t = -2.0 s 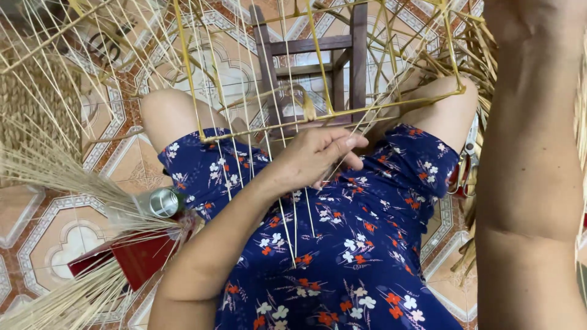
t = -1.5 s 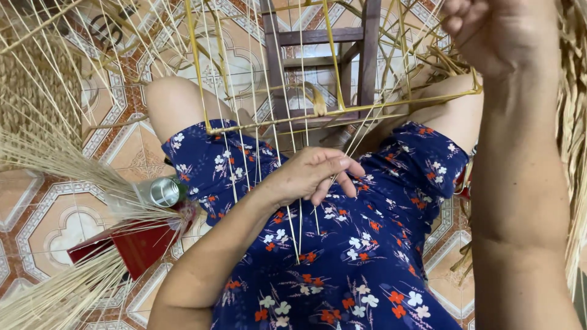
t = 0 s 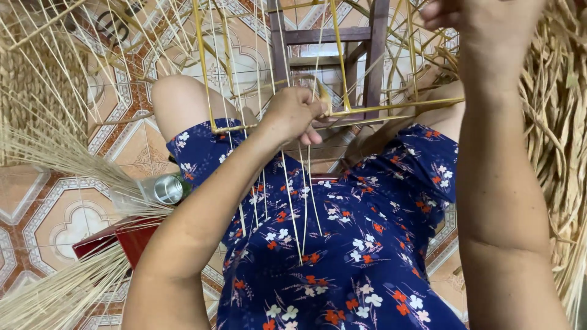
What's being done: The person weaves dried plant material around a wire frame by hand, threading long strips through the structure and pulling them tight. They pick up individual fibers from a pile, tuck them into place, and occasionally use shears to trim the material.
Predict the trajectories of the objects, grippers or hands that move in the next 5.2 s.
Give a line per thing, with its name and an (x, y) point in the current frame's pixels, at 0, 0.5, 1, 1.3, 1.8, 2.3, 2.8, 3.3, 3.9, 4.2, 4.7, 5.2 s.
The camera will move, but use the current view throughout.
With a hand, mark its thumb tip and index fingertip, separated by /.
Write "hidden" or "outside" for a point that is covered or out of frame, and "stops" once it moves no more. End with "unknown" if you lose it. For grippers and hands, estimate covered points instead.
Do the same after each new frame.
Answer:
yellow wire basket frame: (339, 44) (339, 42) (340, 42) (337, 44) (339, 43) (341, 59) (341, 53) (333, 40) (334, 43) (339, 43) (335, 42) (334, 43)
flat dried plant strip: (324, 95) (324, 95) (324, 95) (324, 95) (324, 95) (324, 95) (324, 95) (324, 95) (322, 114) (341, 119) (375, 159) (343, 36)
pair of thin pale reeds: (316, 78) (330, 88) (328, 121) (332, 130) (333, 131) (335, 140) (334, 136) (328, 129) (329, 136) (332, 140) (329, 141) (329, 144)
left hand: (324, 104)/(316, 115) (322, 102)/(321, 97) (322, 103)/(320, 101) (319, 102)/(313, 99) (319, 103)/(313, 97) (321, 103)/(315, 98) (320, 102)/(312, 94) (317, 99)/(309, 93) (321, 101)/(321, 107) (328, 104)/(325, 107) (329, 111)/(320, 104) (331, 105)/(318, 105)
right hand: outside (331, 71)/(328, 68) (335, 140)/(334, 137) (340, 133)/(332, 144) (343, 143)/(334, 152) (342, 165)/(339, 169) (340, 161)/(331, 155) (333, 124)/(319, 120) (329, 125)/(322, 135) (356, 125)/(352, 137) (380, 123)/(369, 133) outside/(366, 7)

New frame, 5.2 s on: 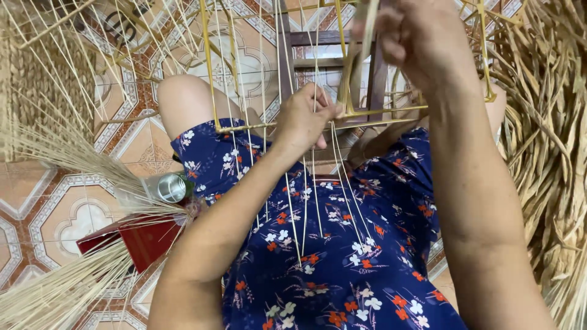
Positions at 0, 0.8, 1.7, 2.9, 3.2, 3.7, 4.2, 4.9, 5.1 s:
flat dried plant strip: (360, 41) (338, 41) (359, 37) (382, 146) (417, 110) (376, 30) (321, 26) (286, 45) (299, 54)
pair of thin pale reeds: (336, 147) (335, 146) (340, 148) (340, 158) (342, 156) (345, 161) (339, 156) (334, 151) (335, 151)
left hand: (339, 107)/(325, 107) (335, 107)/(331, 116) (341, 117)/(332, 125) (350, 124)/(345, 119) (343, 115)/(344, 111) (342, 119)/(343, 113) (340, 116)/(344, 102) (350, 129)/(332, 129) (343, 123)/(332, 126)
right hand: outside/(377, 11) (343, 131)/(341, 128) (350, 139)/(343, 124) (394, 151)/(388, 157) (425, 104)/(399, 104) (378, 2)/(368, 13) (374, 132)/(366, 130) (340, 140)/(346, 129) (348, 137)/(352, 131)

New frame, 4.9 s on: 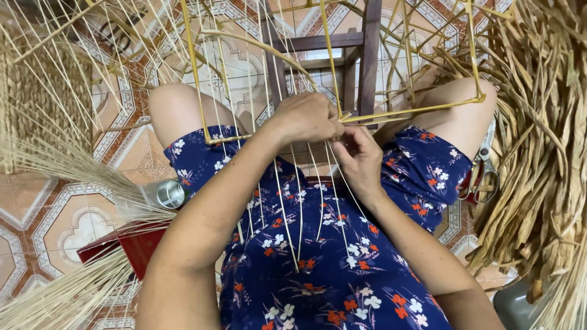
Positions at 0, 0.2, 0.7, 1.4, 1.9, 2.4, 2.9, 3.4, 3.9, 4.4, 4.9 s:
yellow wire basket frame: (330, 50) (330, 51) (329, 51) (334, 46) (329, 44) (331, 47) (332, 52) (333, 54) (333, 50) (337, 47) (318, 51)
flat dried plant strip: (275, 52) (288, 60) (355, 148) (415, 30) (423, 62) (418, 56) (381, 117) (388, 139) (307, 46) (364, 132) (356, 140)
pair of thin pale reeds: (329, 154) (330, 154) (330, 157) (332, 152) (329, 155) (331, 159) (331, 162) (332, 164) (330, 162) (332, 161) (314, 152)
left hand: (343, 132)/(326, 132) (336, 126)/(326, 129) (335, 127)/(335, 115) (350, 117)/(344, 111) (349, 112)/(340, 110) (342, 131)/(346, 115) (343, 131)/(349, 112) (351, 127)/(346, 119) (355, 112)/(346, 108) (341, 123)/(345, 105) (342, 182)/(327, 173)
right hand: (335, 143)/(340, 132) (343, 139)/(346, 134) (363, 149)/(358, 147) (497, 49)/(454, 58) outside/(560, 62) (363, 123)/(371, 94) (356, 132)/(355, 123) (380, 115)/(364, 123) (363, 128)/(365, 103) (377, 148)/(379, 149) (370, 150)/(371, 134)

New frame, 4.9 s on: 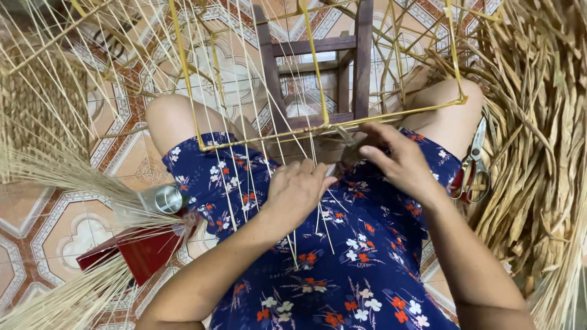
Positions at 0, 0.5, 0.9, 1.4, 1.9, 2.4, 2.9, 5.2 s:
yellow wire basket frame: (314, 53) (314, 53) (314, 53) (321, 40) (316, 30) (309, 31) (307, 34) (299, 52)
flat dried plant strip: (349, 139) (377, 153) (385, 126) (325, 51) (301, 62) (299, 64) (299, 66) (284, 53)
pair of thin pale reeds: (307, 151) (285, 155) (286, 173) hidden hidden hidden hidden hidden
left hand: (335, 181)/(320, 173) (279, 213)/(262, 215) (307, 152)/(317, 123) (340, 117)/(336, 118) (330, 125)/(328, 132) (324, 122)/(324, 122) (327, 121)/(327, 121) (319, 111)/(320, 102)
right hand: (363, 149)/(363, 133) (370, 140)/(360, 154) (373, 85)/(352, 90) (386, 40)/(368, 42) outside outside outside unknown

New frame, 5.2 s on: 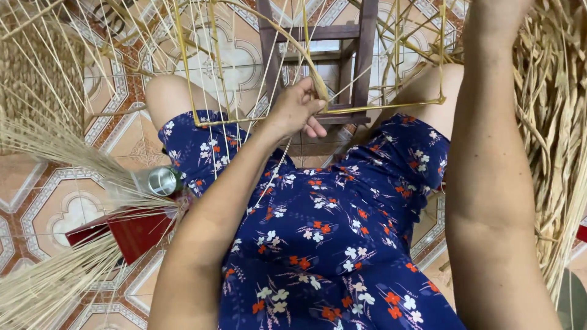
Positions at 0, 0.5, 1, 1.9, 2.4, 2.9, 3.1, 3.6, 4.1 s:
flat dried plant strip: (292, 41) (290, 43) (293, 46) (298, 42) (301, 47) (300, 47) (300, 46) (305, 112) (345, 135)
thin pale reed: hidden hidden (345, 78) (323, 100) (327, 94) (329, 93) (329, 92) (334, 95) (327, 112)
left hand: (323, 104)/(325, 95) (322, 103)/(324, 89) (322, 102)/(323, 90) (319, 102)/(318, 57) (319, 98)/(307, 54) (321, 100)/(307, 48) (323, 101)/(307, 56) (327, 100)/(332, 94) (330, 100)/(331, 104)

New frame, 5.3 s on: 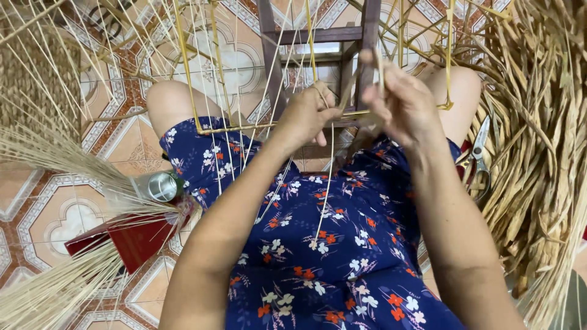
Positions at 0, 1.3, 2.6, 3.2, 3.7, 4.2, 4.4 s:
yellow wire basket frame: (311, 46) (306, 47) (313, 32) (313, 36) (313, 42) stops
flat dried plant strip: (360, 69) (334, 50) (342, 44) (340, 41) (339, 39) (334, 38) (331, 39)
thin pale reed: (333, 133) (326, 150) (328, 155) (327, 155) (328, 147) stops
thin pale reed: hidden hidden outside outside (537, 112) (413, 81) (365, 70)
left hand: (339, 113)/(330, 108) (340, 108)/(332, 110) (348, 105)/(345, 113) (346, 105)/(344, 112) (348, 103)/(343, 103) stops
right hand: (393, 71)/(365, 68) (359, 128)/(356, 111) outside outside unknown

